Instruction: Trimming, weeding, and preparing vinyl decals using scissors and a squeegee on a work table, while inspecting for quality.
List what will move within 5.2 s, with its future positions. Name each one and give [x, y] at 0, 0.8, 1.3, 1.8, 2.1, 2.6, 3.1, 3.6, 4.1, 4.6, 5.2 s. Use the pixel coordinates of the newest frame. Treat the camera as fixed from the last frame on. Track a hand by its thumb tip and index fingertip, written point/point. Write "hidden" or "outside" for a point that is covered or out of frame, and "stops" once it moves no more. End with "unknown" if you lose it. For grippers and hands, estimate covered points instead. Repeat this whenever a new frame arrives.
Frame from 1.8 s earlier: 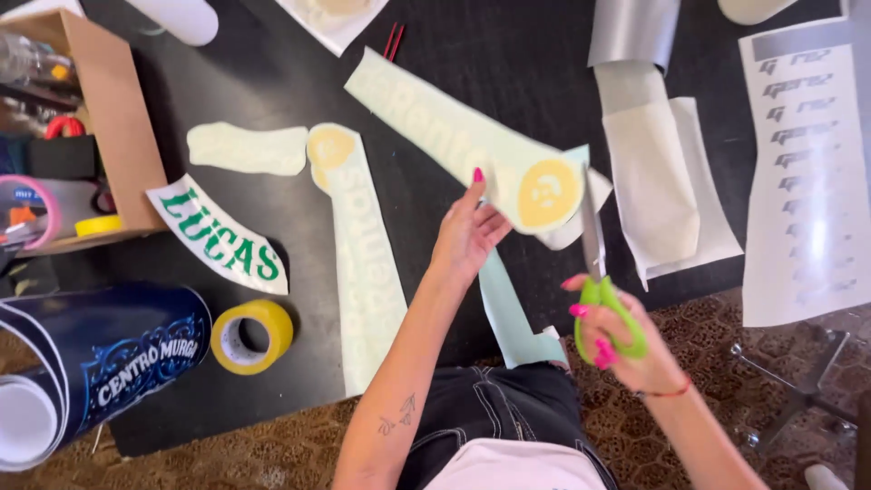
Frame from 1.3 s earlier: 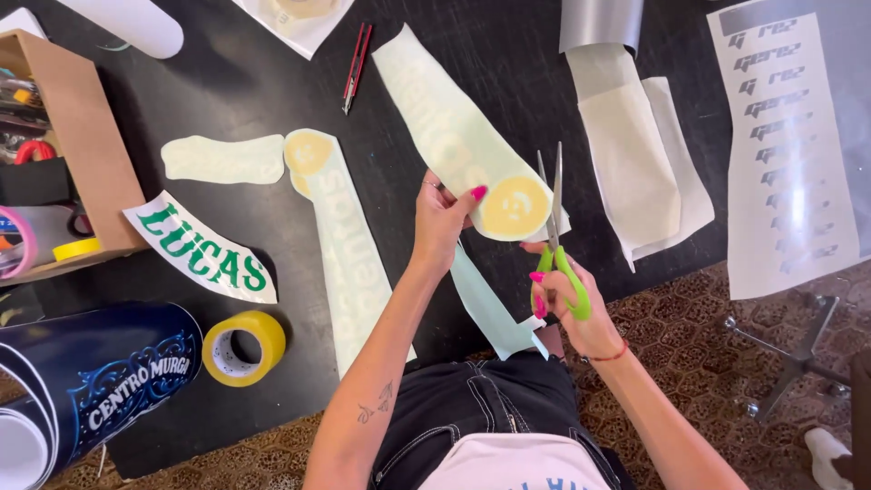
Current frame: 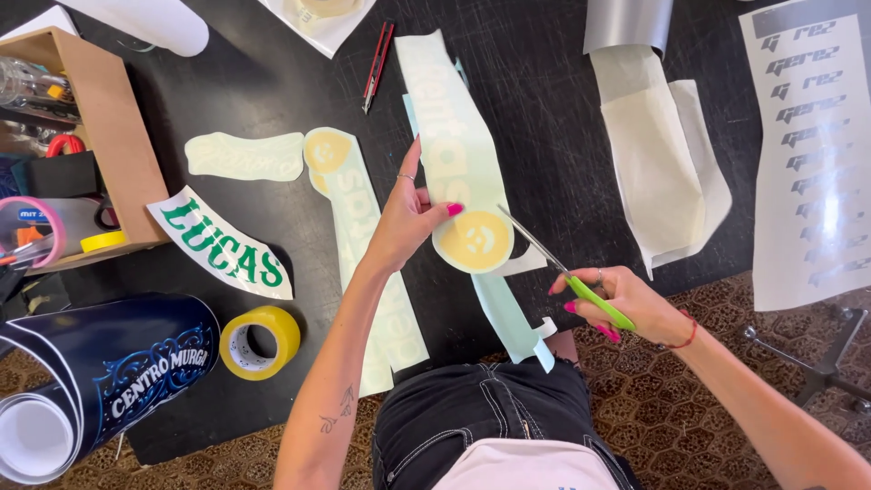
green-handled scissors: [569, 276] [533, 277] [529, 283] [524, 291] [517, 291] [517, 291] [516, 286] [525, 286] [520, 279] [521, 267] [527, 262]
long deRentas decal with yellow logo: [456, 152] [488, 178] [482, 178] [471, 186] [466, 189] [476, 205] [484, 217] [497, 225] [488, 223] [493, 248] [498, 251]
left hand: [460, 206]/[422, 136] [480, 244]/[454, 175] [479, 245]/[447, 183] [483, 258]/[444, 199] [479, 261]/[442, 203] [483, 283]/[449, 224] [474, 273]/[455, 224] [488, 213]/[474, 182] [480, 210]/[456, 172] [493, 228]/[465, 188] [493, 246]/[473, 202]
right hand: [573, 310]/[553, 291] [538, 312]/[525, 301] [515, 321]/[510, 314] [510, 322]/[504, 313] [498, 318]/[502, 315] [501, 316]/[498, 317] [500, 326]/[497, 328] [511, 317]/[502, 296] [504, 320]/[500, 294] [500, 301]/[494, 281] [506, 277]/[494, 264]

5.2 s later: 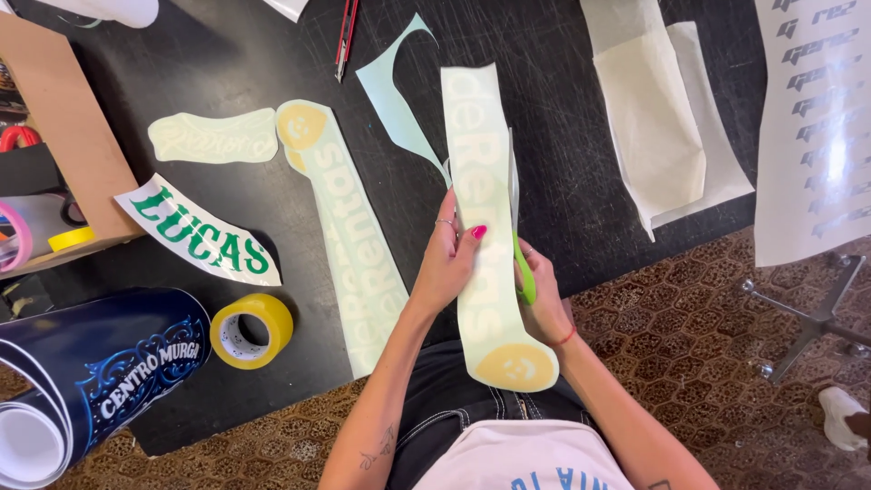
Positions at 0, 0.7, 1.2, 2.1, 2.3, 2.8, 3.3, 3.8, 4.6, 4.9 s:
green-handled scissors: [517, 238] [511, 232] [526, 213] [518, 202] [524, 183] [518, 167] [546, 155] [555, 168] stops
long deRentas decal with yellow logo: [485, 229] [482, 208] [498, 207] [497, 227] [496, 232] [459, 258] [286, 204] stops
light blue backing paper offcut: [396, 116] [396, 116] [396, 116] [396, 116] [396, 116] [396, 116] [396, 116] [426, 197] [478, 197] [521, 161]
left hand: [482, 221]/[459, 175] [477, 113]/[470, 95] [485, 129]/[464, 94] [481, 150]/[464, 117] [488, 162]/[475, 128] [466, 187]/[461, 161] [253, 152]/[205, 146] [450, 204]/[424, 173] [477, 192]/[473, 183] [498, 185]/[495, 174]
right hand: [498, 253]/[485, 239] [492, 269]/[491, 252] [514, 223]/[496, 210] [498, 209]/[495, 190] [511, 191]/[504, 183] [492, 176]/[494, 168] [540, 190]/[554, 164] [453, 238]/[455, 225] [502, 186]/[508, 189] [469, 223]/[550, 78]

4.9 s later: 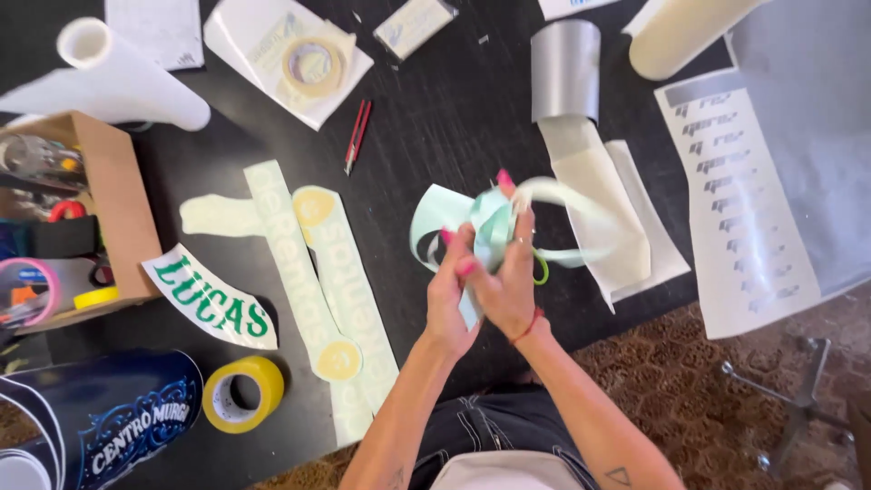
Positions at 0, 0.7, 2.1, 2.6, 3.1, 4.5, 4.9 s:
light blue backing paper offcut: [485, 231] [506, 284] [401, 90] outside hidden hidden hidden
long strip of transfer tape: [596, 204] [596, 204] [596, 204] [596, 204] [596, 204] [597, 195] [615, 198]
short sheet of transfer tape: [653, 225] [653, 225] [653, 225] [653, 225] [653, 225] [642, 195] [664, 187]
left hand: [472, 250]/[471, 243] [489, 264]/[464, 209] [435, 117]/[408, 103] outside outside [660, 269]/[655, 260] [670, 268]/[672, 268]
right hand: [448, 271]/[503, 179] [495, 269]/[490, 289] [430, 87]/[413, 89] [444, 84]/[441, 88] [422, 100]/[406, 106] [678, 248]/[679, 229] [700, 239]/[697, 212]

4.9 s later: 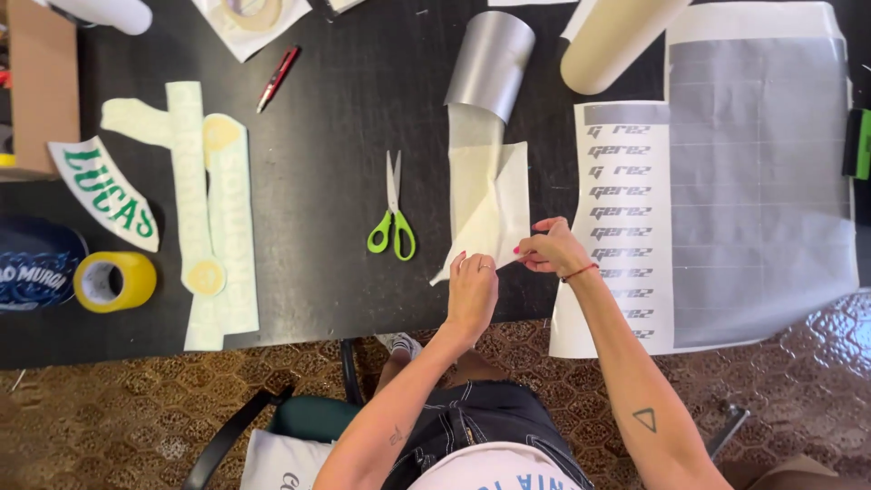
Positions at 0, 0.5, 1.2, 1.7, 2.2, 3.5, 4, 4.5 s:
long strip of transfer tape: [476, 197] [445, 214] [260, 348] [57, 354] [201, 272] [289, 306] [310, 216] [337, 204]
short sheet of transfer tape: [514, 197] [499, 208] [359, 323] [198, 405] [290, 318] [318, 350] [323, 283] [322, 277]
curled silver vinyl piece: [490, 65] [490, 65] [399, 155] [428, 129] outside [482, 20] stops
left hand: [491, 272]/[490, 272] [481, 294]/[481, 288] [316, 436]/[321, 422] [120, 447]/[117, 455] [221, 394]/[230, 381] [273, 421]/[268, 420] [238, 337]/[246, 301] [386, 247]/[365, 222]
right hand: [519, 252]/[537, 229] [500, 271]/[520, 236] [400, 215]/[385, 187] [431, 156]/[424, 130] [514, 33]/[506, 65] [387, 216]/[402, 204] [423, 145]/[438, 135] [431, 149]/[447, 144]

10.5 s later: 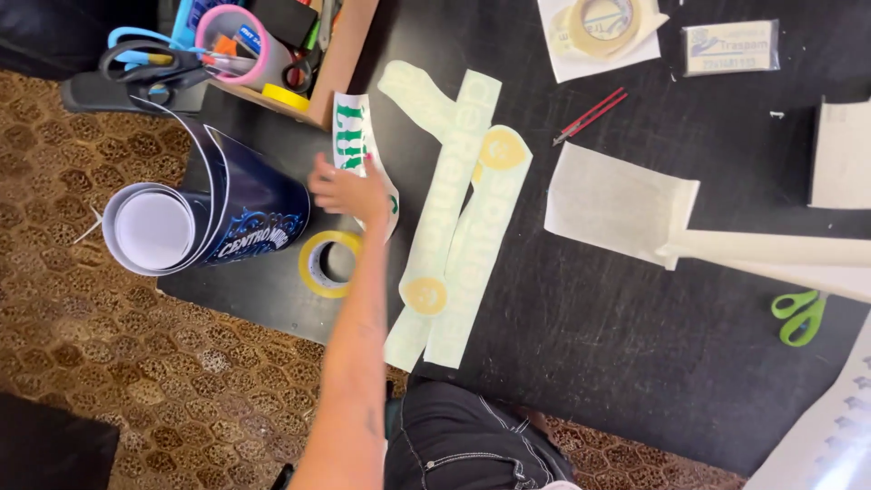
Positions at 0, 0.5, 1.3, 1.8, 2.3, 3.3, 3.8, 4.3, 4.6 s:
long strip of transfer tape: hidden hidden [844, 429] outside [716, 464] [706, 395] [716, 334] [684, 330] [692, 322]
green LUCAS decal: [361, 161] [522, 252] [755, 486] stops
left hand: [369, 161]/[321, 157] [485, 248]/[473, 245] [617, 414]/[596, 380] [598, 417]/[605, 413] [584, 473]/[568, 421] [582, 404]/[557, 358] [576, 400]/[529, 355] [576, 397]/[555, 380] [585, 397]/[583, 393]

